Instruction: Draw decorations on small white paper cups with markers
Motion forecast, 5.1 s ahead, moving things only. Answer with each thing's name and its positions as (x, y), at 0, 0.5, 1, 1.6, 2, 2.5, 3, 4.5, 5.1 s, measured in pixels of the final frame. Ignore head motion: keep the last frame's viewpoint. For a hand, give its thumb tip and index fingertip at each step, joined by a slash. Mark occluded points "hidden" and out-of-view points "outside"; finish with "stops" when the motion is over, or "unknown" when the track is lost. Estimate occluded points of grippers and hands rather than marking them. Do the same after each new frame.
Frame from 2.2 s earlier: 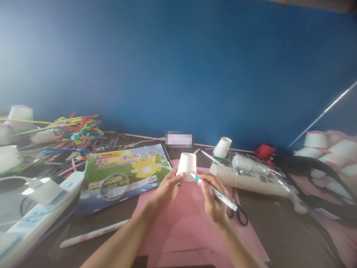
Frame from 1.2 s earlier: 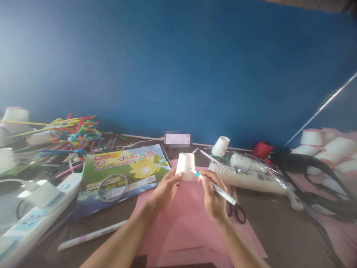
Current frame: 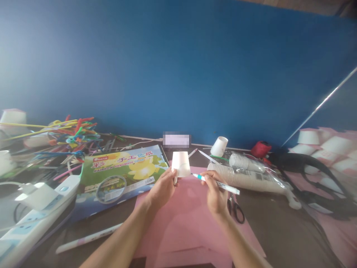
small white paper cup: (181, 164) (181, 164) (178, 160) (174, 161) (177, 163) (177, 164) (184, 168) (186, 175) (186, 175)
white marker with teal band: (218, 184) (212, 191) (206, 185) (198, 187) (192, 188) (200, 187) (211, 181) (207, 196) (203, 193)
translucent marker cap: (176, 180) (176, 180) (176, 180) (176, 179) (182, 183) (193, 179) (204, 174) (176, 171) (178, 174)
left hand: (175, 169)/(180, 170) (176, 170)/(181, 173) (172, 165)/(179, 165) (168, 164)/(182, 168) (173, 166)/(188, 171) (176, 168)/(184, 171) (184, 178)/(181, 168) (173, 169)/(176, 169) (176, 170)/(177, 172)
right hand: (207, 175)/(202, 178) (198, 181)/(195, 178) (197, 175)/(195, 166) (189, 181)/(190, 170) (184, 185)/(186, 170) (193, 183)/(198, 169) (205, 175)/(212, 163) (197, 189)/(190, 179) (193, 188)/(189, 184)

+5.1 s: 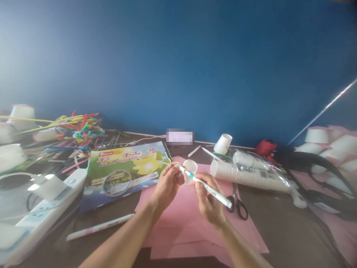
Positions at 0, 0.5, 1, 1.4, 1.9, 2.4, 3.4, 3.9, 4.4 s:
white marker with teal band: (208, 188) (205, 192) (203, 197) (201, 197) (210, 170) (203, 153) (195, 156) stops
white marker with pink band: (101, 227) (101, 227) (101, 227) (101, 227) (101, 227) (101, 227) (85, 226) (183, 185) (182, 186)
translucent marker cap: (75, 235) (75, 235) (75, 235) (75, 235) (75, 235) (75, 235) (72, 231) (175, 164) (173, 167)
left hand: (180, 166)/(181, 167) (178, 167)/(184, 175) (177, 170)/(182, 179) (179, 170)/(184, 173) (175, 171)/(177, 166) (174, 173)/(179, 169) (175, 179)/(179, 169) (168, 161)/(179, 165) (175, 163)/(177, 171)
right hand: (197, 183)/(194, 179) (193, 186)/(188, 181) (191, 189)/(183, 184) (190, 189)/(183, 182) (205, 169)/(206, 155) (203, 154)/(197, 149) (96, 228)/(96, 220) (180, 176)/(178, 179) (179, 175)/(178, 183)

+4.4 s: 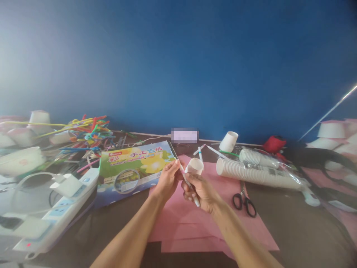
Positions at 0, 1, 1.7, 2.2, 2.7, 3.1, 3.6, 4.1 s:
small white paper cup: (195, 168) (195, 168) (195, 168) (194, 170) (198, 168) (190, 163) stops
white marker with pink band: (189, 184) (176, 191) (226, 171) (211, 172) (215, 170) (206, 174) (208, 194) (209, 192)
translucent marker cap: (180, 165) (159, 157) (171, 161) hidden hidden hidden hidden hidden
left hand: (181, 161)/(183, 169) (161, 152)/(160, 160) (175, 165)/(182, 165) (191, 182)/(192, 163) (197, 179)/(199, 165) (182, 160)/(192, 158) (177, 158)/(184, 161) (181, 159)/(188, 163)
right hand: (185, 173)/(184, 180) (174, 188)/(179, 200) (230, 164)/(225, 155) (206, 167)/(210, 162) (207, 165)/(211, 158) (201, 168)/(207, 160) (201, 187)/(192, 173) (199, 181)/(196, 173)

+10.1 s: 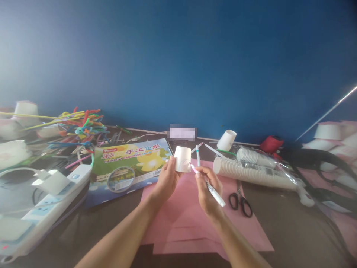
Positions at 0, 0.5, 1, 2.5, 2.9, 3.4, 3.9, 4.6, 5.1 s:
white marker with pink band: (209, 186) (200, 194) (209, 186) (205, 190) (214, 184) (212, 184) (210, 184) stops
right hand: (199, 173)/(195, 170) (190, 183)/(187, 178) (198, 173)/(195, 171) (193, 177)/(190, 176) (203, 170)/(199, 170) (201, 171)/(198, 170) (199, 172)/(195, 172) stops

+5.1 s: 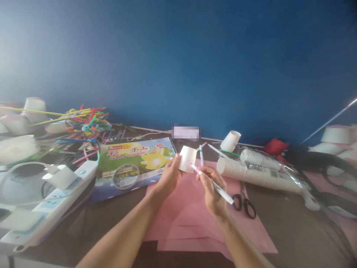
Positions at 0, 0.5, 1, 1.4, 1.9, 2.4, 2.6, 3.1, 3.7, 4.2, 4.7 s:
left hand: (181, 154)/(188, 155) (178, 153)/(185, 153) (178, 152)/(183, 152) (178, 153)/(185, 153) (178, 153)/(184, 154) (180, 156)/(184, 160) (175, 152)/(179, 154) (180, 155)/(185, 159) (179, 155)/(184, 156) (181, 156)/(185, 161) (180, 156)/(186, 160)

